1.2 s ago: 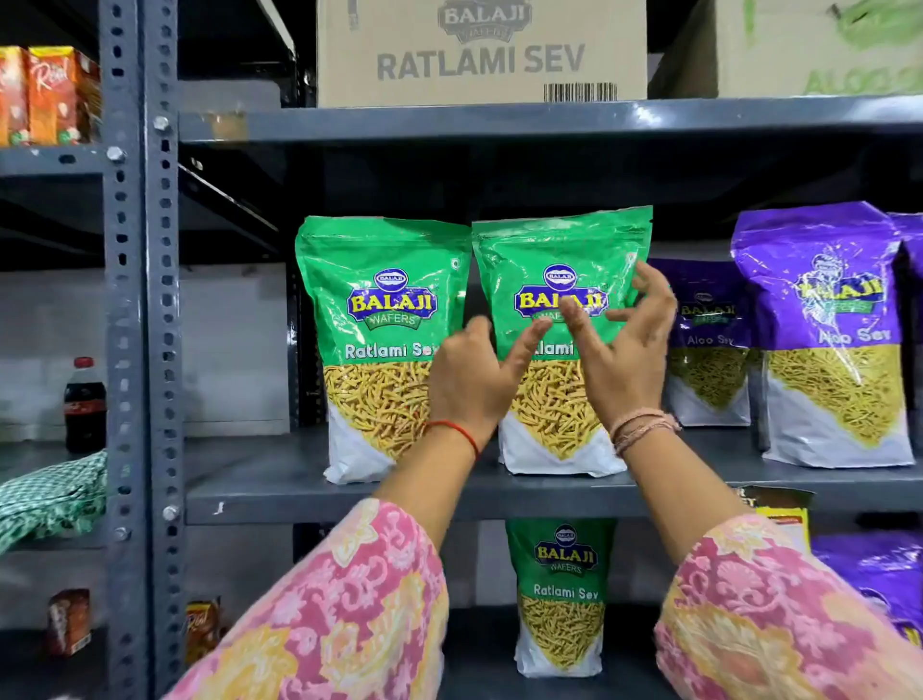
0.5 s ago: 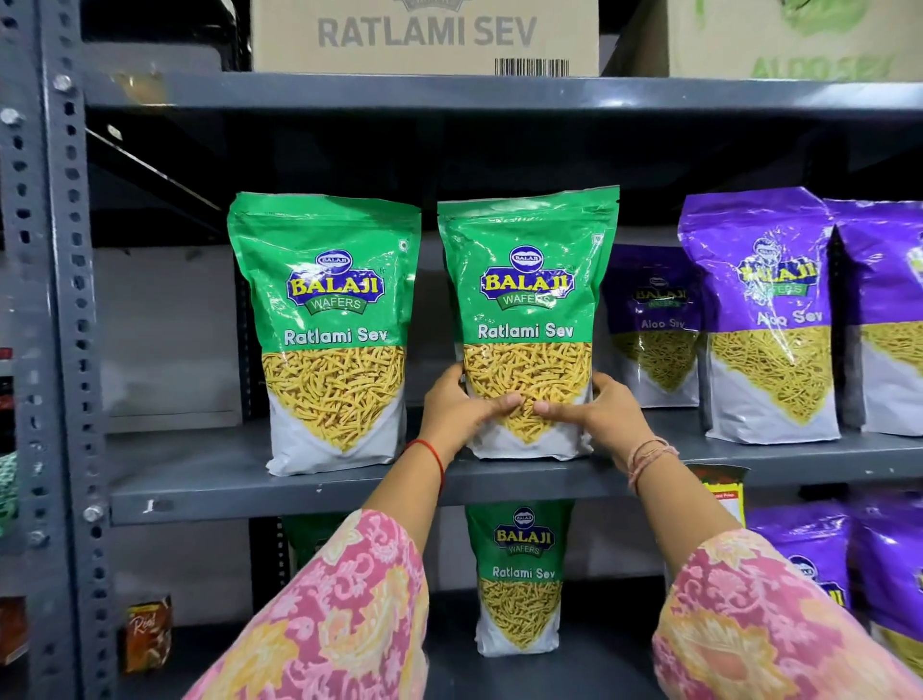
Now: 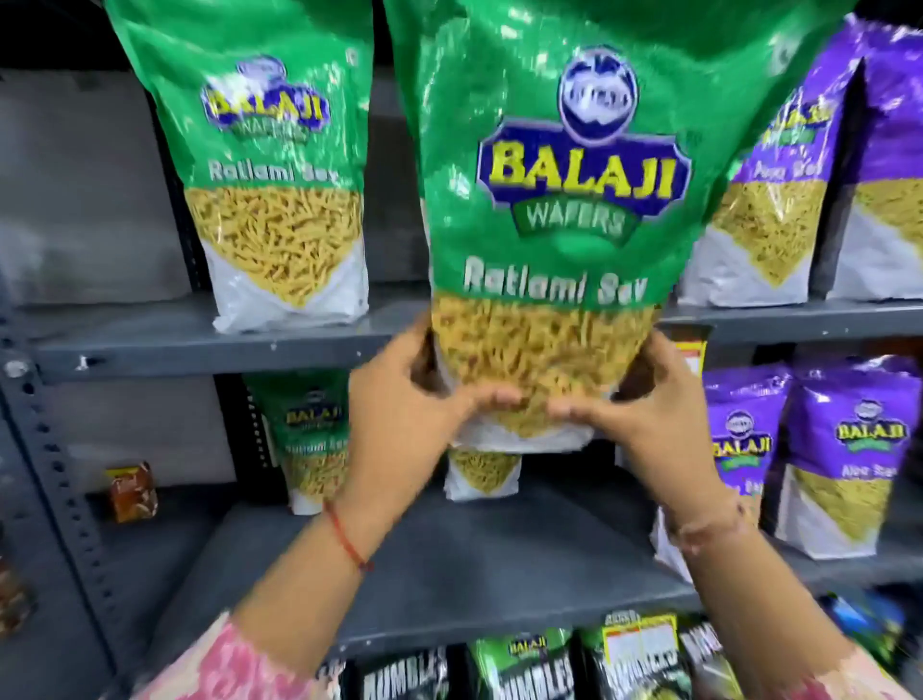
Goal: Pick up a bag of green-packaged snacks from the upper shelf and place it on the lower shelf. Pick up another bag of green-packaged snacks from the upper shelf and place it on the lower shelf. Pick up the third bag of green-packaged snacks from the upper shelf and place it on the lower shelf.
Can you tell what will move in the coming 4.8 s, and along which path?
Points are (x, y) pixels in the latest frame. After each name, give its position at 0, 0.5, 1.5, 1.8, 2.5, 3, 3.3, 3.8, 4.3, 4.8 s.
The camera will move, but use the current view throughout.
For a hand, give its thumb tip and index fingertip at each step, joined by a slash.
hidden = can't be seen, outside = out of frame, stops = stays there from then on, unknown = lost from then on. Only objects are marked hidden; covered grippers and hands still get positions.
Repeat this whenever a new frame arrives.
green Ratlami Sev bag: (570, 224) (494, 485) (484, 468) stops
green Ratlami Sev bag: (270, 156) (270, 156) (270, 156) (276, 162) (190, 422) (326, 473) (333, 480) (324, 483) stops
green Ratlami Sev bag: hidden hidden hidden hidden hidden (287, 249) (287, 249) (287, 249) (270, 175) (221, 133)
left hand: (529, 395)/(486, 319) (475, 564)/(450, 525) (311, 289)/(240, 260) (288, 269)/(252, 235) (262, 587)/(170, 563) (334, 558)/(302, 522) (336, 563)/(304, 525) (253, 315)/(229, 313) (275, 272)/(258, 259) (204, 266)/(202, 247)
right hand: (545, 415)/(580, 337) (489, 583)/(519, 527) (355, 312)/(431, 236) (325, 265)/(334, 251) (342, 534)/(330, 445) (366, 538)/(371, 493) (367, 544)/(383, 497) (313, 325)/(358, 277) (311, 264)/(314, 251) (251, 256)/(294, 226)

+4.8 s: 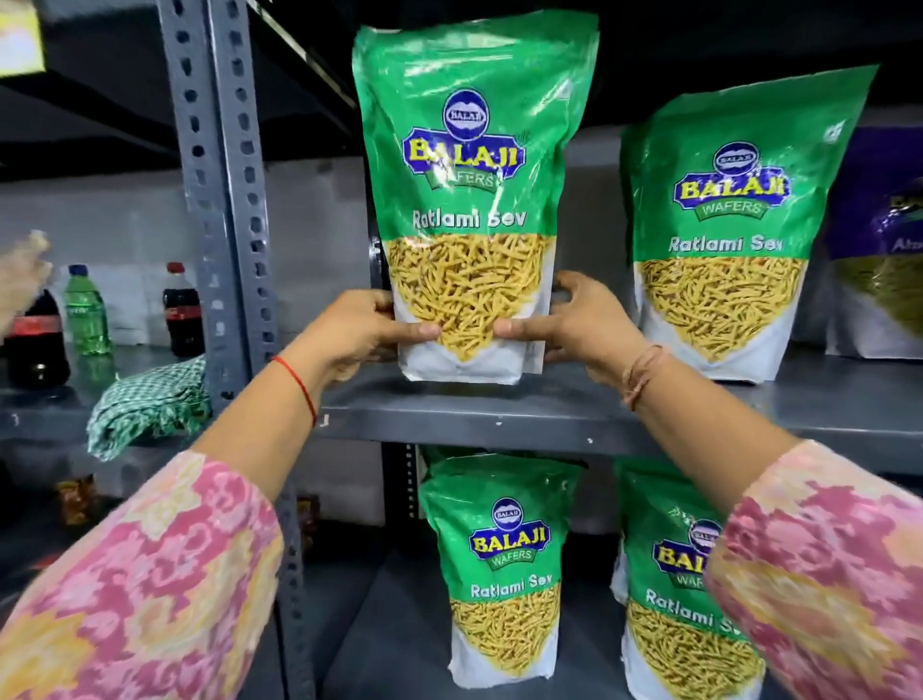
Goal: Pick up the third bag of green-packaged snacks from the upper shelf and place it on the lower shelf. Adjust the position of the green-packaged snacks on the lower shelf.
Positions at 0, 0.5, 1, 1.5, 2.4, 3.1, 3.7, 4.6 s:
green Ratlami Sev bag: (689, 585) (689, 585) (689, 585) (689, 585) (689, 585) (689, 585) (689, 585) (708, 572)
green Ratlami Sev bag: (505, 569) (505, 569) (505, 569) (505, 569) (505, 569) (504, 551) (452, 583) (433, 592)
green Ratlami Sev bag: (469, 209) (460, 236) (449, 242) (449, 242) (449, 242) hidden hidden hidden
green Ratlami Sev bag: (730, 234) (730, 234) (726, 236) (820, 208) (845, 266) hidden hidden hidden
left hand: (435, 335)/(434, 317) (415, 336)/(399, 308) (680, 333)/(641, 322) (755, 342)/(738, 294) (605, 492)/(576, 470) (476, 670)/(464, 623) outside/(418, 651) outside/(660, 647)
right hand: (487, 329)/(520, 296) (493, 349)/(546, 290) (726, 336)/(765, 311) (807, 339)/(805, 315) (731, 577)/(782, 514) (518, 678)/(529, 613) outside/(490, 648) outside/(735, 658)

